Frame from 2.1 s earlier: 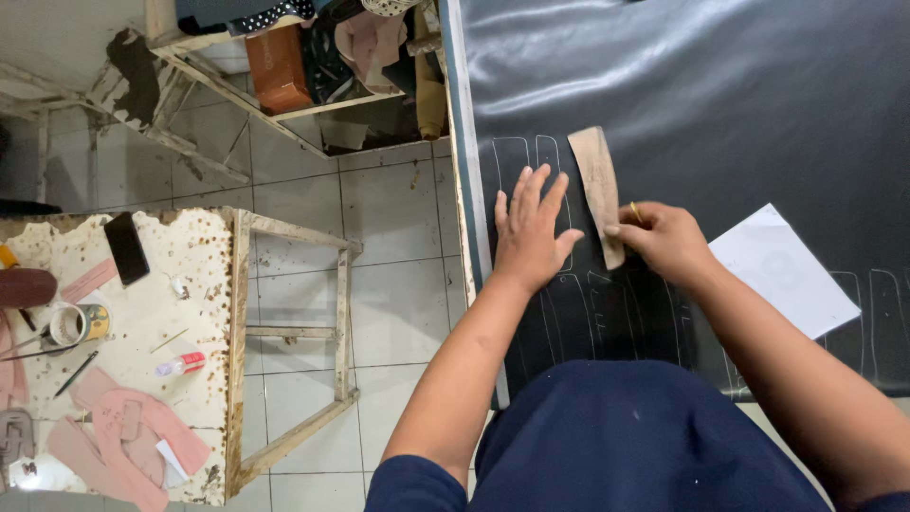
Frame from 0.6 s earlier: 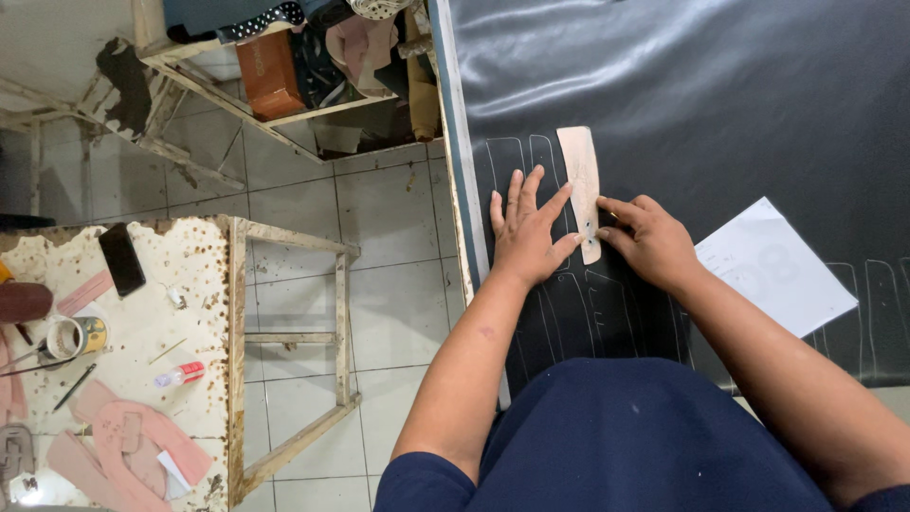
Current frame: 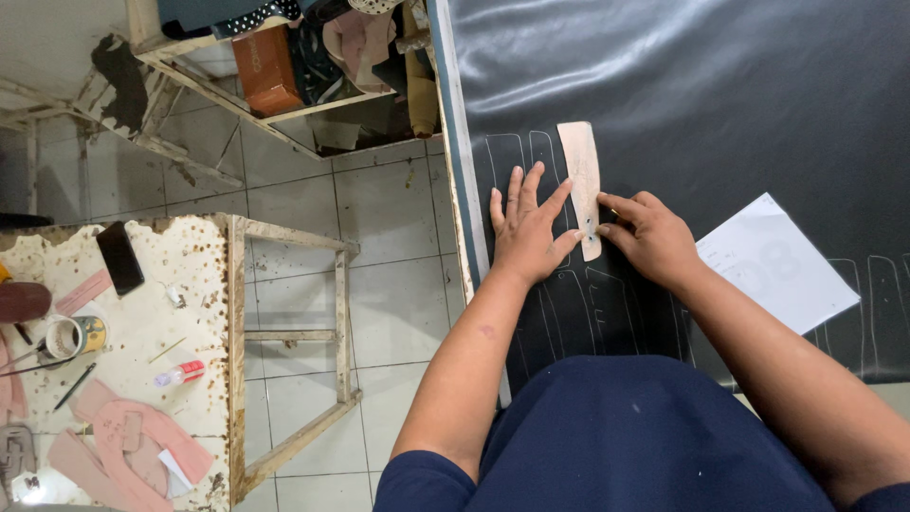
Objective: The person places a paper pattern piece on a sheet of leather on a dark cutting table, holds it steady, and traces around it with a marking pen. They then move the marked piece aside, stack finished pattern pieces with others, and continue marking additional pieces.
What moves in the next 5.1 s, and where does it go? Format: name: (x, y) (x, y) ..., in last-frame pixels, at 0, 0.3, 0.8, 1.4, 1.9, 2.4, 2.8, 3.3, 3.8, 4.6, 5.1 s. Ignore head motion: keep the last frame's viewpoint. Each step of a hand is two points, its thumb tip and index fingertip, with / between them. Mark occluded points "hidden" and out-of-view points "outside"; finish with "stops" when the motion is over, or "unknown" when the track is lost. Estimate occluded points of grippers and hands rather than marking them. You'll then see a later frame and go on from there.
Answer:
thin gold marking pen: (611, 212) (611, 214) (612, 213) (604, 152) (601, 140) (597, 128) (595, 119) (607, 224) (605, 255) (588, 228) (600, 218)
left hand: (580, 237)/(570, 184) (579, 236)/(569, 186) (579, 238)/(569, 186) (593, 231)/(577, 193) (599, 239)/(583, 201) (585, 228)/(589, 204) (579, 230)/(589, 195) (586, 245)/(582, 204) (584, 243)/(581, 182) (561, 205)/(583, 186) (575, 219)/(583, 186)
right hand: (603, 228)/(602, 195) (602, 227)/(601, 195) (601, 229)/(600, 196) (610, 167)/(606, 155) (568, 188)/(574, 182) (558, 110)/(563, 108) (600, 110)/(602, 104) (615, 226)/(612, 220) (611, 260)/(613, 255) (591, 230)/(592, 222) (606, 214)/(610, 209)

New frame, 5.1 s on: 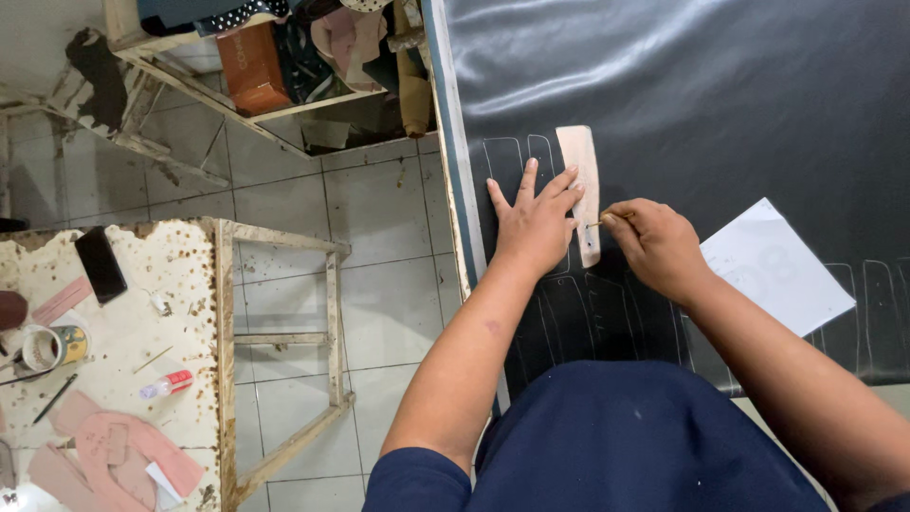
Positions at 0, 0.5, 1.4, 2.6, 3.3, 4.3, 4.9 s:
tan paper pattern piece: (584, 195) (584, 195) (612, 214) (621, 198) stops
thin gold marking pen: (600, 223) (602, 243) hidden (663, 224) (660, 229) (652, 209) hidden
left hand: (574, 224)/(582, 190) (570, 228)/(579, 195) (551, 213)/(553, 212) (610, 252)/(609, 207) (611, 252)/(607, 208) (613, 256)/(620, 236) (628, 254)/(611, 226)
right hand: (606, 220)/(609, 214) (610, 248)/(609, 239) (694, 206)/(660, 224) (642, 237)/(642, 221) (641, 241)/(642, 217) (645, 216)/(639, 205) (605, 198)/(611, 191)

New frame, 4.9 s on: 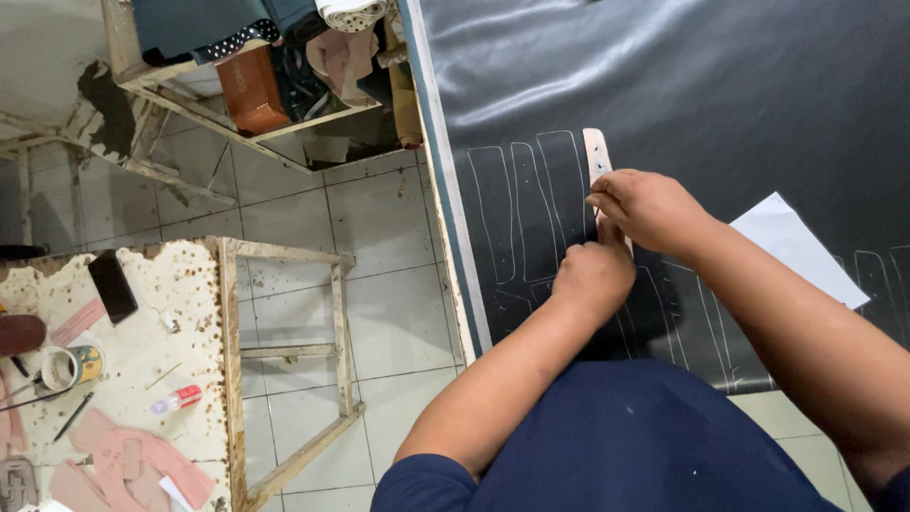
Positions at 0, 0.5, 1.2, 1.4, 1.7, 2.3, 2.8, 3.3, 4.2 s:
thin gold marking pen: hidden hidden (634, 215) (643, 251) (639, 261) (614, 271) (614, 218) (613, 165) hidden
left hand: (618, 254)/(600, 227) (600, 241)/(610, 229) (608, 255)/(611, 218) (606, 256)/(602, 204) (603, 256)/(603, 204) (598, 241)/(602, 208) (578, 212)/(600, 201) (600, 240)/(599, 206) (572, 217)/(569, 176)
right hand: (589, 200)/(596, 193) (587, 121)/(591, 114) (641, 216)/(643, 208) (649, 253)/(647, 246) (650, 263)/(648, 256) (616, 277)/(616, 269) (606, 211)/(606, 205) (624, 162)/(623, 156) (599, 221)/(616, 179)

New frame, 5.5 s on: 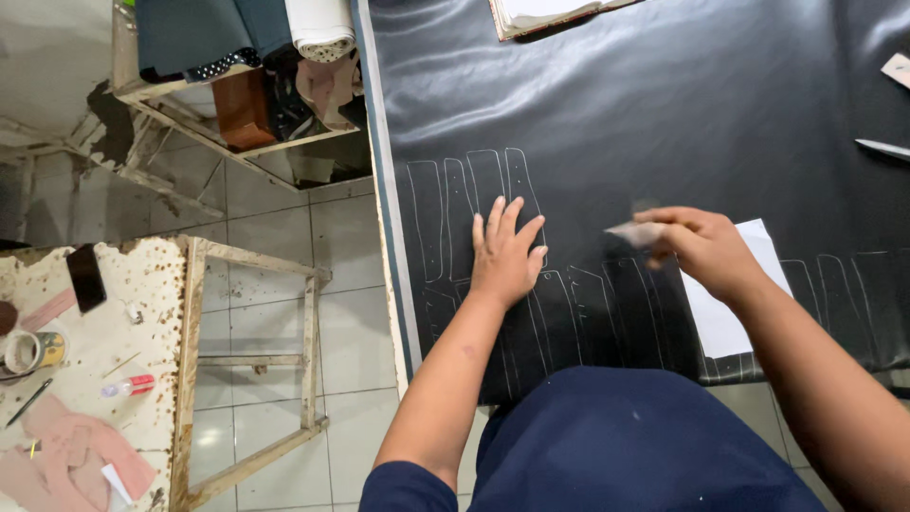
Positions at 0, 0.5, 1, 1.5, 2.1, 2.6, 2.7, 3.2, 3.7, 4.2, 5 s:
tan paper pattern piece: (637, 232) (560, 196) (557, 199) (555, 198) (555, 199) (556, 199) (555, 199) (555, 200) (557, 196) (560, 199) (558, 192)
thin gold marking pen: hidden (587, 166) hidden hidden hidden hidden hidden hidden (567, 172) hidden hidden
left hand: (544, 252)/(540, 218) (557, 245)/(535, 192) (558, 246)/(545, 194) (555, 245)/(543, 194) (555, 245)/(545, 195) (556, 246)/(544, 197) (556, 245)/(544, 197) (556, 245)/(544, 199) (567, 244)/(551, 207) (578, 246)/(563, 227) (564, 230)/(565, 217)
right hand: (663, 234)/(642, 226) (566, 180)/(574, 164) (575, 232)/(576, 196) (572, 231)/(574, 194) (572, 232)/(574, 196) (573, 233)/(573, 198) (572, 232)/(573, 197) (572, 234)/(573, 198) (571, 176)/(571, 172) (539, 202)/(543, 197) (532, 131)/(537, 130)

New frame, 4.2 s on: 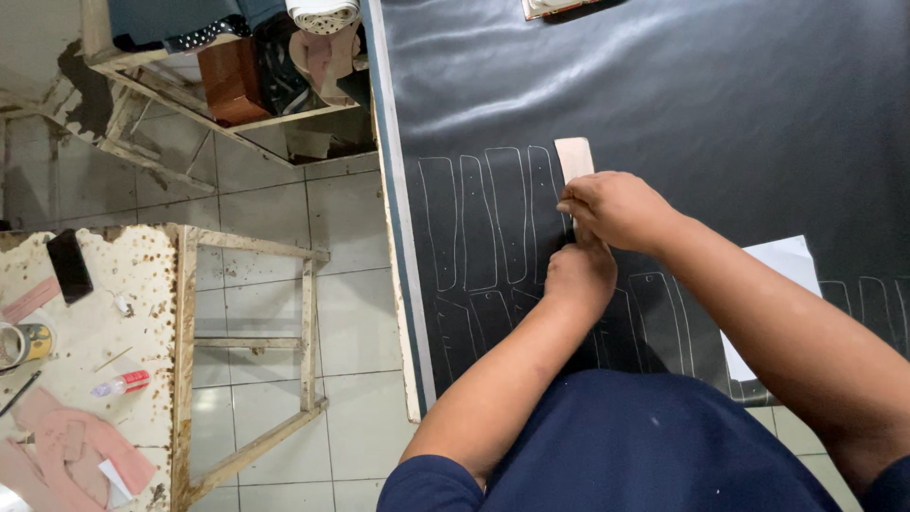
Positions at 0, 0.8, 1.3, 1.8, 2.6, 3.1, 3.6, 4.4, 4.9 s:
tan paper pattern piece: (580, 199) (582, 195) (582, 200) (583, 203) (584, 203) (582, 200) (583, 203) (580, 201) (561, 166)
thin gold marking pen: hidden hidden (591, 135) (604, 235) (597, 277) (597, 256) (597, 236) (635, 241) (654, 238)
left hand: (597, 251)/(582, 229) (586, 238)/(587, 223) (579, 243)/(586, 214) (585, 256)/(582, 220) (583, 257)/(582, 208) (552, 223)/(580, 207) (573, 234)/(579, 206) (603, 258)/(570, 199) (540, 220)/(534, 213)
right hand: (563, 208)/(567, 201) (559, 129)/(563, 126) (595, 130)/(597, 125) (611, 239)/(610, 231) (598, 284)/(597, 276) (585, 222)/(584, 213) (600, 240)/(602, 234) (636, 242)/(626, 243) (659, 240)/(646, 247)

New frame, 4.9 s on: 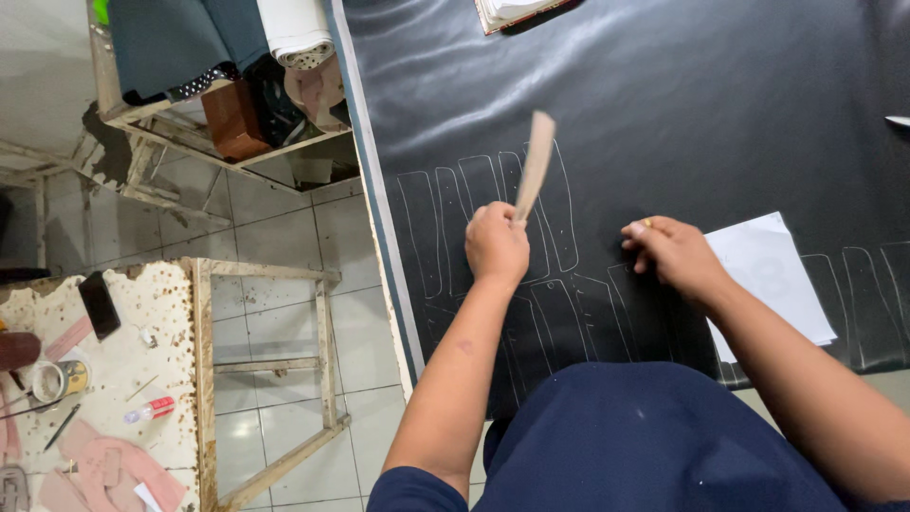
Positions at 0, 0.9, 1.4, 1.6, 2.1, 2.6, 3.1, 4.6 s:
tan paper pattern piece: (535, 168) (595, 203) (594, 202) (595, 203) (595, 203) (595, 203) (595, 204) (595, 195)
thin gold marking pen: (636, 229) (619, 221) (626, 223) (629, 222) (627, 224) (628, 223) (627, 225) hidden
left hand: (520, 222)/(514, 216) (586, 256)/(580, 211) (587, 253)/(580, 208) (586, 254)/(581, 209) (587, 254)/(582, 210) (587, 252)/(582, 211) (588, 254)/(583, 212) (606, 246)/(599, 226)
right hand: (640, 231)/(629, 238) (614, 220)/(621, 217) (619, 232)/(617, 209) (619, 232)/(617, 210) (620, 232)/(616, 210) (619, 232)/(616, 209) (620, 233)/(617, 210) (568, 125)/(572, 119)

